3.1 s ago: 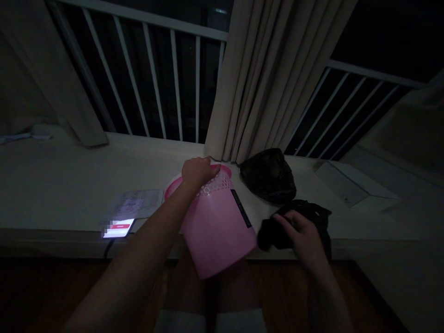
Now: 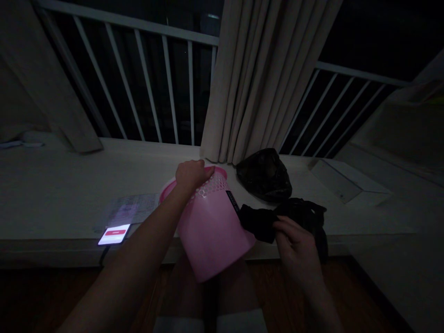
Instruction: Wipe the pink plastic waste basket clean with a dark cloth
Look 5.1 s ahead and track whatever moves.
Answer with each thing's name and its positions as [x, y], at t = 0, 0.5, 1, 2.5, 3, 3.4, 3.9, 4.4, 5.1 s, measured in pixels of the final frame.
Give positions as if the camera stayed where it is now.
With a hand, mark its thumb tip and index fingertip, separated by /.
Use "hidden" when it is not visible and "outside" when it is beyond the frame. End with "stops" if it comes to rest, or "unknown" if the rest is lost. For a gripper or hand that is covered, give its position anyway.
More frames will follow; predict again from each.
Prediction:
pink plastic waste basket: [210, 223] [210, 223] [210, 222] [206, 225] [205, 225] [201, 227] [202, 226] [197, 228] [197, 227]
dark cloth: [259, 223] [278, 255] hidden [223, 204] [223, 208] [217, 214] [215, 205] [208, 211] [211, 207]
right hand: [277, 231]/[266, 231] [277, 234]/[276, 240] unknown

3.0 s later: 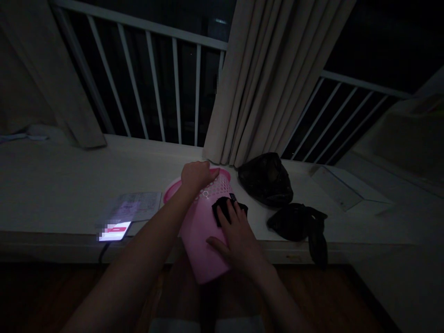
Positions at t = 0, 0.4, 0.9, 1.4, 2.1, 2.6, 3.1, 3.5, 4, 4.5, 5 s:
pink plastic waste basket: [207, 226] [203, 228] [204, 227] [199, 229] [199, 228] [206, 229] [203, 231] [203, 238] [212, 229] [204, 236] [206, 229]
dark cloth: [226, 210] [220, 216] [219, 207] [212, 212] [215, 208] [219, 208] [216, 211] [214, 214] [230, 206] [215, 216] [222, 209]
right hand: [207, 240]/[216, 208] [202, 252]/[210, 216] [199, 238]/[205, 211] [205, 229]/[207, 211] [212, 223]/[210, 212] [215, 221]/[213, 211] [219, 220]/[217, 204] [213, 228]/[209, 210] [223, 217]/[226, 200] [215, 226]/[216, 206] [217, 220]/[219, 203]

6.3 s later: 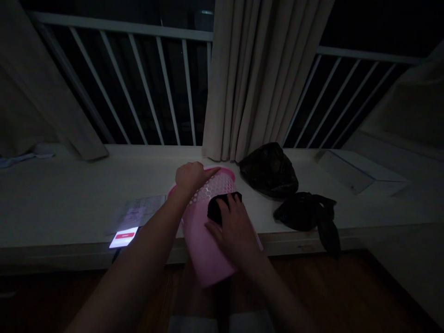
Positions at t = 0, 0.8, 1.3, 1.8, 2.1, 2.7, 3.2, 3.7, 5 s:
dark cloth: [221, 207] [220, 210] [225, 203] [215, 211] [214, 216] [224, 201] [219, 204] [219, 203] [217, 208]
right hand: [210, 220]/[219, 199] [205, 226]/[214, 201] [208, 219]/[216, 196] [204, 229]/[209, 202] [203, 231]/[209, 204] [210, 214]/[220, 192] [204, 216]/[216, 193] [204, 215]/[215, 193] [207, 223]/[208, 201]

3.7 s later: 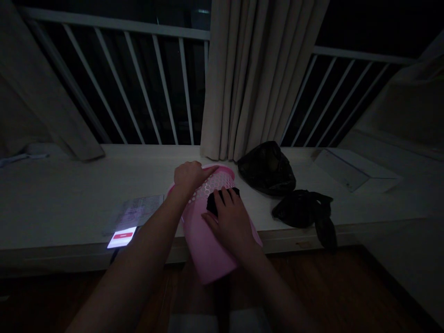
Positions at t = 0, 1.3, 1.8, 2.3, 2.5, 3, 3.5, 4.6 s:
dark cloth: [219, 201] [216, 206] [215, 207] [224, 206] [218, 215] [221, 208] [220, 212] [226, 210]
left hand: [218, 166]/[199, 171] [217, 167]/[199, 172] [217, 166]/[198, 172] [216, 167]/[198, 173] [217, 167]/[198, 172] [218, 165]/[199, 171] [218, 166]/[199, 172] [206, 169]/[191, 179]
right hand: [203, 213]/[214, 191] [206, 221]/[207, 199] [203, 224]/[206, 198] [205, 227]/[213, 200] [201, 234]/[210, 204] [201, 230]/[208, 203] [200, 235]/[204, 211] [212, 243]/[211, 212]

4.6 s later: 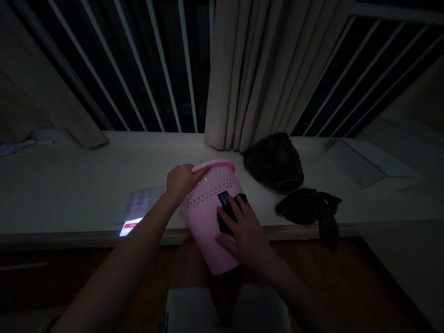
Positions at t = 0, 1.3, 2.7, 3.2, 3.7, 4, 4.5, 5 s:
pink plastic waste basket: [213, 218] [212, 213] [203, 214] [215, 213] [213, 213] [209, 216] [210, 214] [208, 211]
dark cloth: [230, 212] [227, 206] [219, 205] [230, 199] [228, 205] [225, 197] [225, 205] [222, 201]
left hand: [210, 167]/[194, 175] [228, 155]/[215, 161] [225, 154]/[212, 161] stops
right hand: [215, 243]/[215, 213] [214, 229]/[217, 204] [209, 218]/[218, 191] [219, 209]/[229, 187] [215, 218]/[228, 192] [212, 209]/[226, 185] [211, 221]/[226, 194] [208, 213]/[223, 188]

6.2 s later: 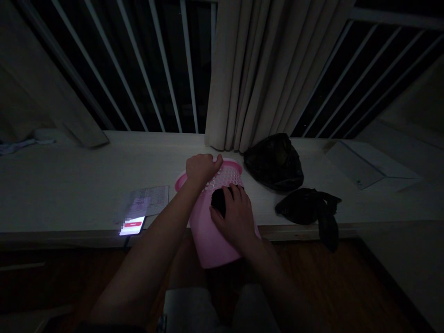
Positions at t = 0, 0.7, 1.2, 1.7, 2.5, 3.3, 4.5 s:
pink plastic waste basket: [209, 216] [211, 215] [212, 214] [211, 214] [199, 219] [213, 216] [212, 216]
dark cloth: [220, 201] [220, 197] [221, 198] [221, 199] [215, 214] [229, 203] [230, 203]
right hand: [213, 207]/[222, 188] [215, 202]/[219, 191] [218, 201]/[220, 189] [217, 206]/[222, 189] [207, 232]/[213, 203] [214, 222]/[222, 200] [215, 223]/[218, 203]

